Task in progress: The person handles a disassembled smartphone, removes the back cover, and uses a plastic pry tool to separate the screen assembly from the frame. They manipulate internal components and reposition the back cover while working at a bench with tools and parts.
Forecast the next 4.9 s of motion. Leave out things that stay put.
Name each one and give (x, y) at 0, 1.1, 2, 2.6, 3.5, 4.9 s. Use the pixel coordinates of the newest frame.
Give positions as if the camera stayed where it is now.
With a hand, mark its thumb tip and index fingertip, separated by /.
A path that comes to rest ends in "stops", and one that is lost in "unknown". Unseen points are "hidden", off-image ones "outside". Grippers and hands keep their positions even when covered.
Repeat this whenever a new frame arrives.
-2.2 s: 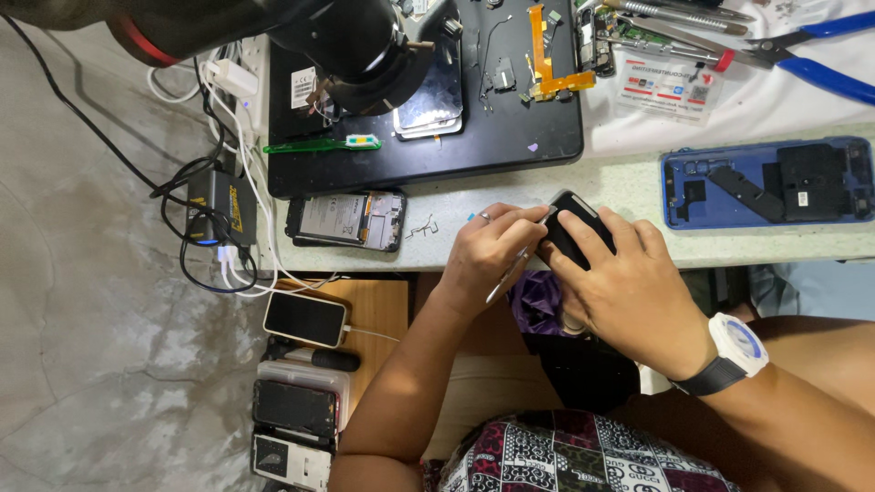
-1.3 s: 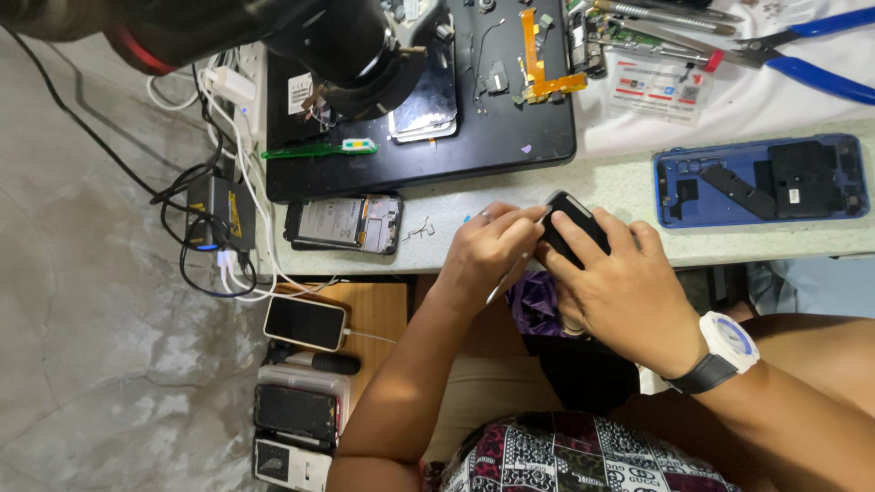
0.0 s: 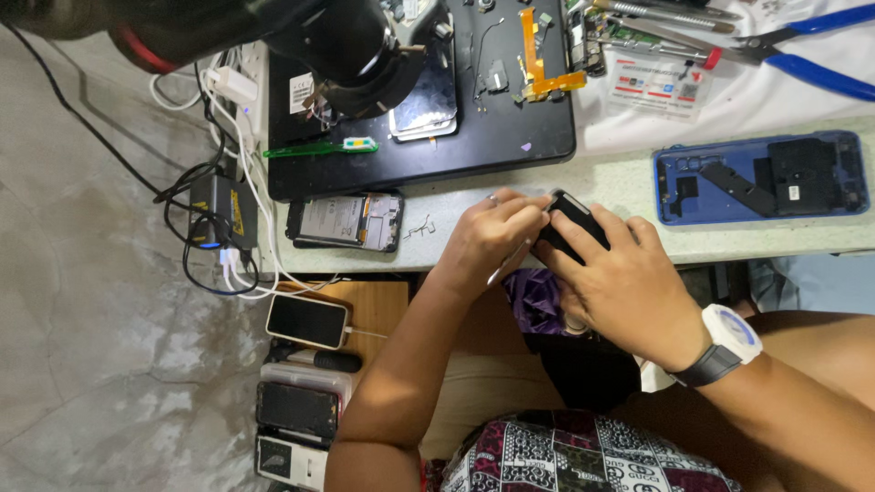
thin metal pry tool: (511, 257) (499, 234) (496, 240) (492, 268) (506, 275) (482, 294)
left hand: (541, 223)/(536, 220) (542, 219)/(532, 218) (535, 216)/(533, 210) (531, 235)/(516, 240) (537, 230)/(525, 236) (509, 260)/(508, 252)
right hand: (566, 287)/(540, 243) (573, 299)/(551, 256) (573, 299)/(549, 254) (569, 297)/(543, 248) (571, 298)/(545, 250) (580, 312)/(540, 273)

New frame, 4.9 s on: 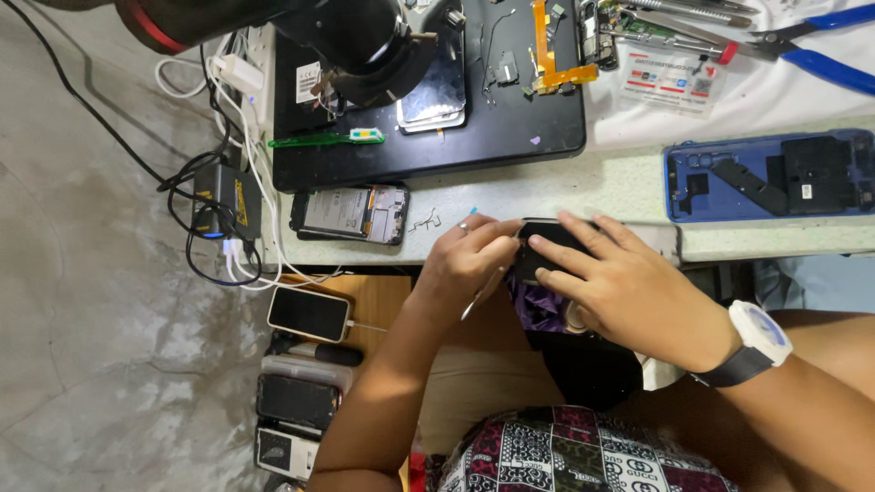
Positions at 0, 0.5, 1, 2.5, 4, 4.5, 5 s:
black and silver smartphone frame: (599, 253) (560, 251) (571, 228) (576, 225) (576, 222) (574, 221) (581, 224)
thin metal pry tool: (483, 290) (450, 301) (465, 306) (464, 279) (550, 234) (476, 269) (551, 237)
left hand: (509, 256)/(509, 248) (475, 261)/(473, 256) (482, 257)/(483, 248) (491, 251)/(493, 242) (574, 210)/(579, 201) (500, 245)/(505, 232) (573, 213)/(574, 206)
right hand: (580, 308)/(540, 269) (555, 311)/(510, 276) (577, 286)/(530, 265) (572, 280)/(533, 262) (564, 283)/(534, 264) stops

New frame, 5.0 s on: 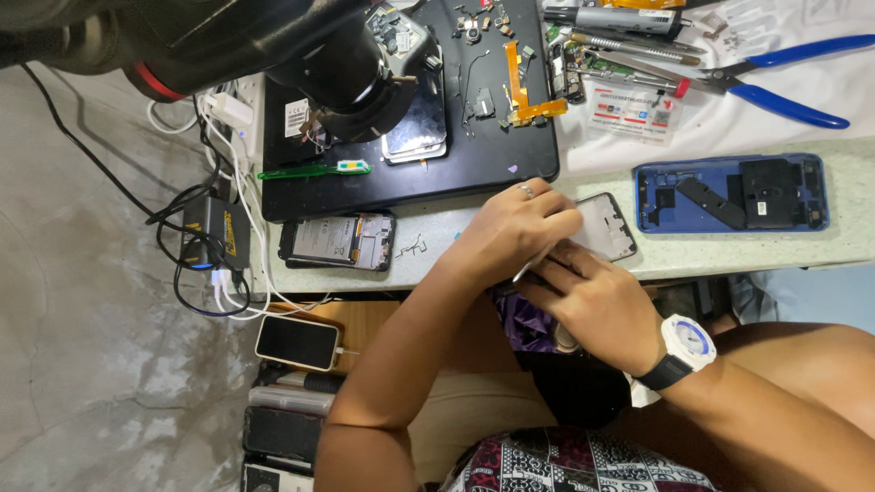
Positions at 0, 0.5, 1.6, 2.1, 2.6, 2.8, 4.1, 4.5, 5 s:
black and silver smartphone frame: (565, 246) (562, 245) (568, 247) (571, 248) (575, 247) (571, 251) (572, 259) (575, 266) (577, 276)
thin metal pry tool: (536, 258) (480, 287) (543, 258) (546, 256) (545, 257) (563, 252) (541, 265) (542, 275) (544, 286)
left hand: (557, 235)/(558, 229) (506, 265)/(510, 250) (566, 234)/(575, 222) (572, 232)/(580, 220) (571, 234)/(581, 221) (586, 233)/(600, 217) (558, 237)/(566, 223) (556, 246)/(562, 229) (556, 254)/(563, 237)
right hand: (549, 301)/(523, 284) (550, 302)/(521, 282) (556, 309)/(525, 287) (556, 308)/(529, 288) (560, 310)/(533, 290) (559, 311)/(539, 297) (565, 324)/(535, 303) (570, 318)/(538, 285) (565, 330)/(539, 300)

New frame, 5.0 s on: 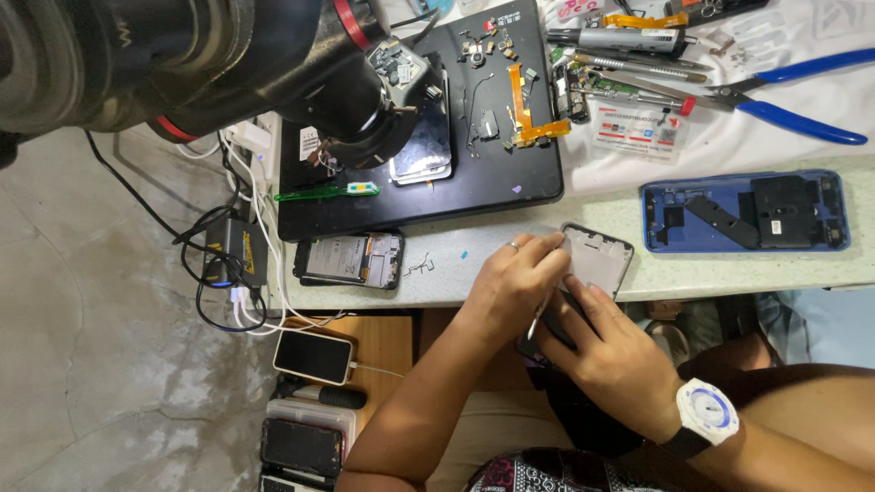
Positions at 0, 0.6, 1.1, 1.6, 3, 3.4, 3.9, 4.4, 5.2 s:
thin metal pry tool: (543, 306) (507, 277) (505, 274) (512, 275) (536, 267) (514, 264) (512, 268) (516, 269) (526, 307)
left hand: (555, 275)/(561, 258) (533, 256)/(538, 247) (534, 254)/(538, 246) (536, 256)/(549, 243) (556, 258)/(578, 243) (541, 256)/(561, 236) (531, 258)/(546, 244) (544, 259)/(557, 243) (542, 276)/(548, 260)
right hand: (564, 350)/(537, 321) (582, 349)/(546, 327) (587, 350)/(551, 330) (589, 352)/(552, 331) (594, 357)/(556, 335) (592, 354)/(555, 334) (592, 354)/(554, 332) (593, 354)/(552, 332) (569, 348)/(530, 322)

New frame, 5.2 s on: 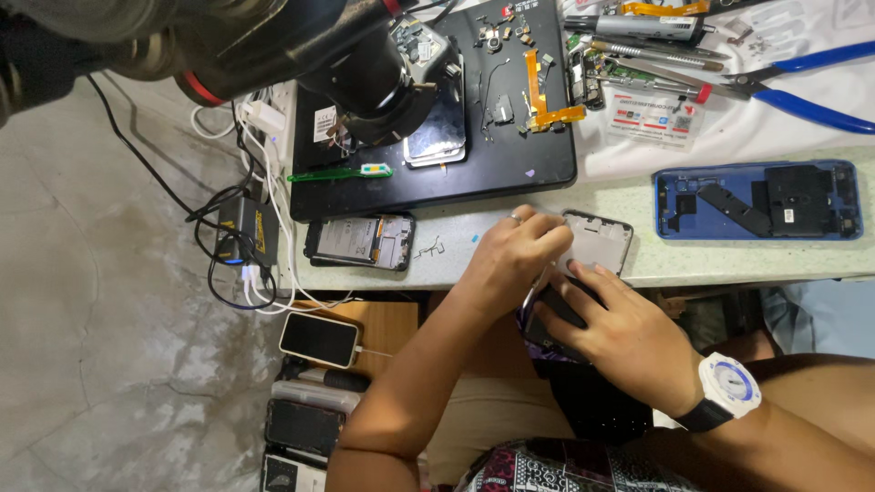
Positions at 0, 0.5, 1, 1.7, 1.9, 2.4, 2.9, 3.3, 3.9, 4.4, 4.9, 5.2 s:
black and silver smartphone frame: (580, 284) (577, 284) (594, 280) (601, 277) (590, 277) (582, 280) (580, 279) (581, 277) (576, 276) (577, 274) (563, 271) (560, 266)
thin metal pry tool: (535, 291) (534, 286) (530, 270) (530, 283) (518, 297) (496, 301) (493, 278) (491, 272) (479, 268) (469, 263) (452, 280) (454, 294)
left hand: (552, 260)/(558, 243) (551, 257)/(559, 238) (552, 238)/(557, 227) (538, 248)/(543, 241) (521, 254)/(527, 248) (512, 267)/(513, 259) (517, 255)/(515, 247) (508, 261)/(518, 244) (513, 249)/(505, 250) (510, 247)/(501, 251) (484, 257)/(487, 254) (474, 272)/(477, 264)
right hand: (577, 331)/(538, 305) (576, 332)/(540, 307) (581, 365)/(566, 315) (571, 344)/(577, 298) (583, 345)/(573, 305) (607, 347)/(575, 317) (613, 346)/(579, 316) (619, 344)/(584, 318) (624, 345)/(592, 318) (625, 343)/(592, 318) (618, 322)/(590, 308) (606, 323)/(560, 291)

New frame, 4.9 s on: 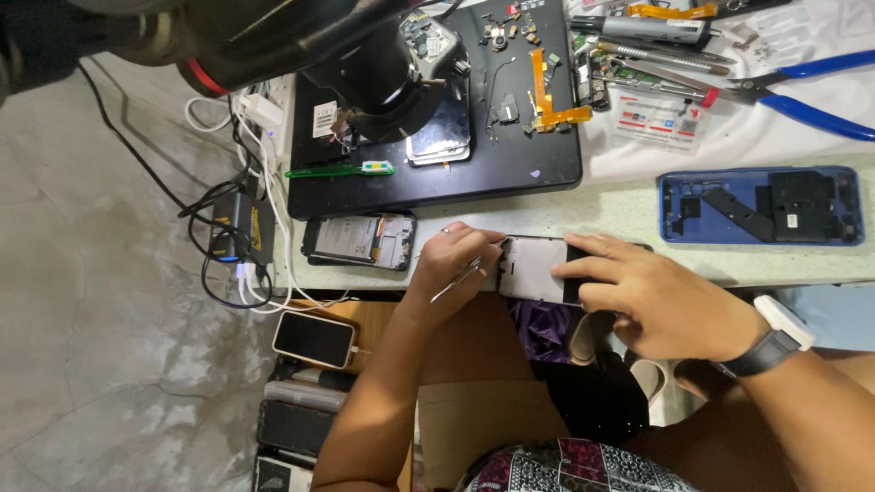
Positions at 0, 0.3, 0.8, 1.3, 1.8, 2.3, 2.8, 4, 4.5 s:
thin metal pry tool: (459, 277) (461, 292) (443, 270) (447, 269) (468, 299) (478, 298) (477, 297) (457, 287) (456, 292)
left hand: (492, 255)/(495, 251) (481, 269)/(485, 261) (490, 255)/(483, 254) (493, 251)/(484, 249) (496, 256)/(487, 261) stops
right hand: (628, 321)/(600, 307) (615, 322)/(570, 289) (585, 312)/(548, 284) stops

